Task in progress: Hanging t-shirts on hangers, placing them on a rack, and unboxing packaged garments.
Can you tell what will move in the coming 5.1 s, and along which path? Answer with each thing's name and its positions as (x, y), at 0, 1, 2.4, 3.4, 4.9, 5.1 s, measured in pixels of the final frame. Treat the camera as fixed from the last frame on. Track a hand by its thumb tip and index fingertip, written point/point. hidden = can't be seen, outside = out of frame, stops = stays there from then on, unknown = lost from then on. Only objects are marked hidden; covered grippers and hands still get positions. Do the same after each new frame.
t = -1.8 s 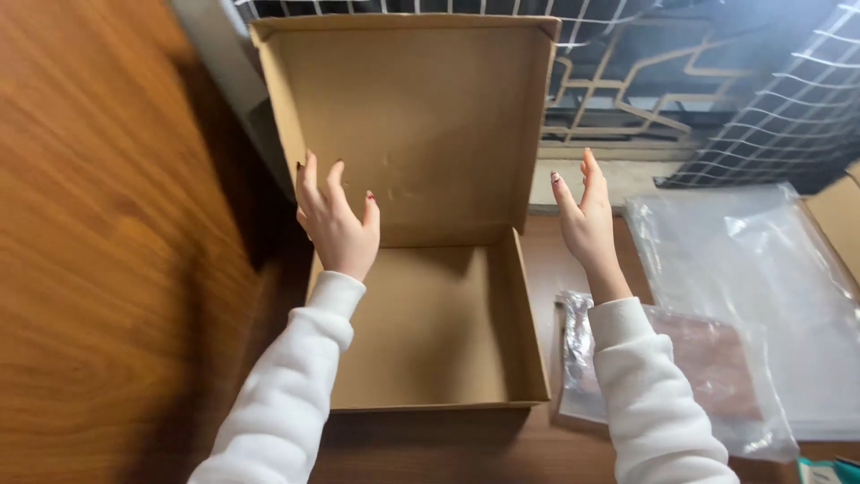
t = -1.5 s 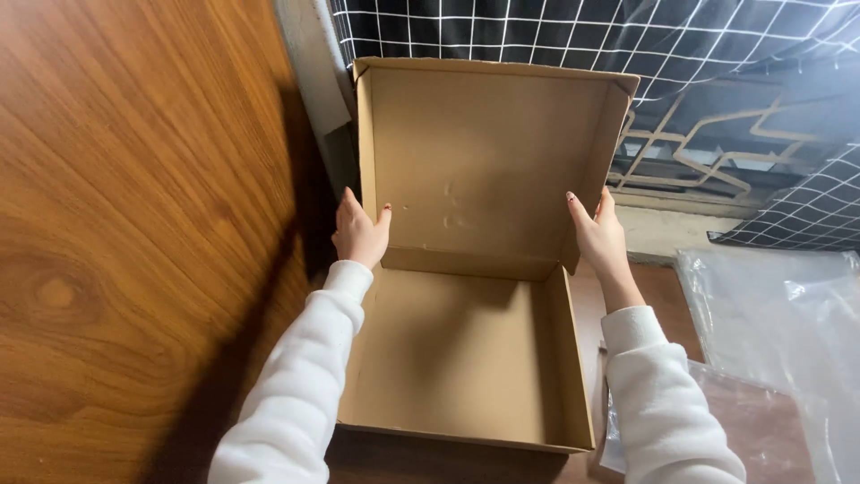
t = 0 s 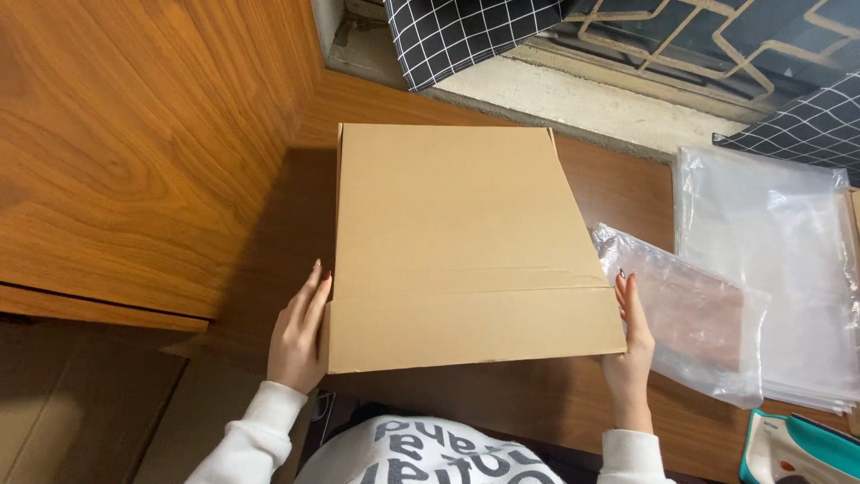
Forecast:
brown cardboard mailer box: (464, 249) (445, 220) (474, 143) (463, 184) (454, 229) (449, 251)
left hand: (324, 322)/(327, 276) (326, 328)/(334, 259) (283, 9)/(292, 35) (345, 245)/(322, 205) (364, 249)/(304, 216) (349, 278)/(320, 288)
right hand: (607, 317)/(635, 275) (555, 324)/(575, 269) (731, 80)/(699, 92) (572, 289)/(615, 255) (515, 264)/(568, 232) (509, 299)/(564, 259)

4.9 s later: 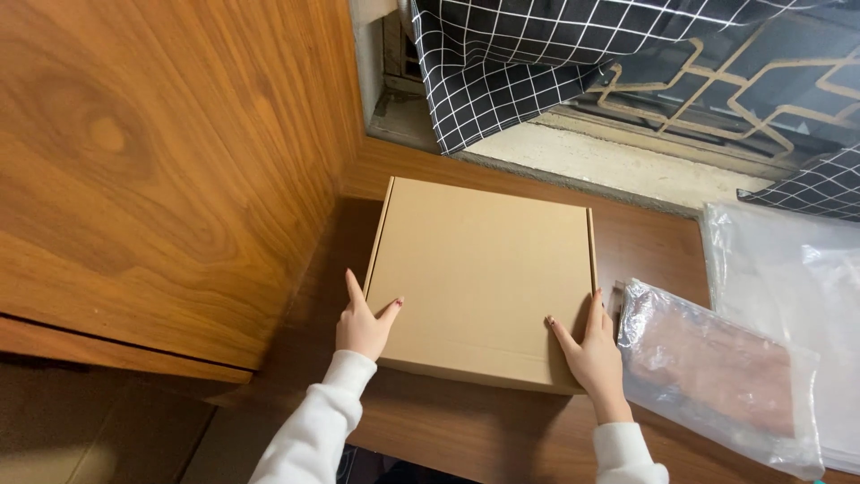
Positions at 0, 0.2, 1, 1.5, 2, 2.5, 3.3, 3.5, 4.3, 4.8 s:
brown cardboard mailer box: (484, 282) (480, 304) outside outside outside outside outside outside hidden hidden
folded rust-brown garment: (716, 367) (716, 367) (716, 367) (716, 367) (716, 367) (716, 367) (716, 367) (716, 367) (716, 367) (700, 354)
left hand: (401, 303)/(346, 271) (386, 331)/(357, 341) outside unknown
right hand: (549, 320)/(600, 288) (546, 356)/(598, 316) outside outside outside outside outside outside outside/(742, 470) (797, 405)/(845, 405)

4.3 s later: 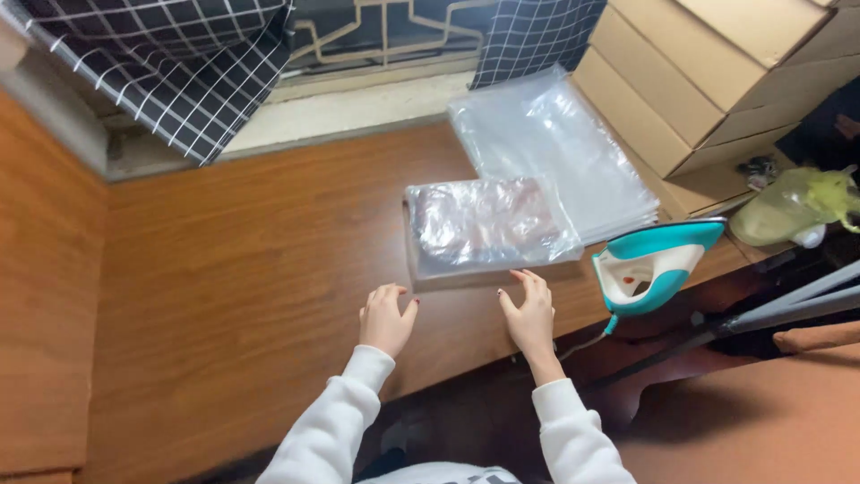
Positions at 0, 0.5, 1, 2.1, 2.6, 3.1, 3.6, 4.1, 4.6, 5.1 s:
clear plastic zip bag: (490, 229) (479, 222) (480, 221) (347, 164) (371, 214) stops
folded rust-brown garment: (484, 223) (477, 213) (477, 221) (335, 188) stops
left hand: (415, 302)/(406, 294) (418, 228)/(406, 229) (415, 225)/(412, 225) (310, 223)/(310, 216) (368, 316)/(372, 304) (380, 329)/(377, 312) (411, 354)/(402, 326) (407, 344)/(397, 322) (397, 336)/(403, 348) (401, 335)/(405, 345)
right hand: (500, 293)/(509, 274) (538, 212)/(564, 195) (537, 205)/(547, 203) (432, 158)/(443, 154) (513, 216)/(491, 230) (494, 235)/(493, 241) (445, 280)/(446, 291) (419, 303)/(422, 313) (410, 309)/(413, 322) (407, 318)/(410, 331)

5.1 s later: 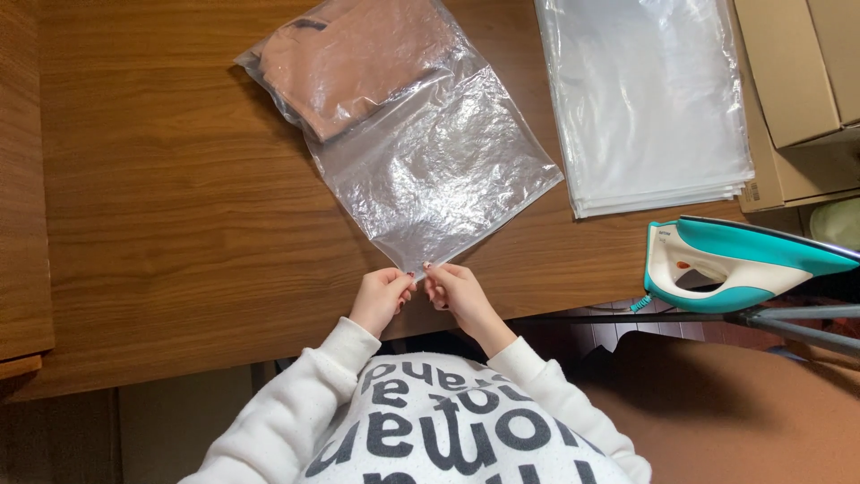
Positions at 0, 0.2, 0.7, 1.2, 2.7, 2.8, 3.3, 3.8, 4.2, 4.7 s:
clear plastic zip bag: (399, 124) (398, 122) (401, 123) (404, 131) (408, 122) (411, 126) (412, 109) (418, 129) (418, 123) (422, 132)
folded rust-brown garment: (356, 62) (356, 62) (356, 62) (356, 62) (356, 62) (356, 62) (356, 62) (356, 62) (359, 54) (380, 96)
left hand: (413, 279)/(416, 290) (403, 274)/(406, 285) (391, 277)/(391, 288) (397, 262)/(374, 275) (462, 230)/(453, 236) (468, 227)/(458, 234) (490, 202)/(475, 214) (358, 16)/(351, 13) (291, 22)/(296, 30) (273, 26)/(281, 32)
right hand: (426, 268)/(427, 284) (467, 239)/(465, 252) (554, 187)/(548, 198) (550, 189)/(540, 198) (486, 229)/(496, 242) (477, 223)/(485, 232) (413, 147)/(419, 141) (393, 66)/(417, 79) (375, 52)/(393, 68) (418, 78)/(429, 64)

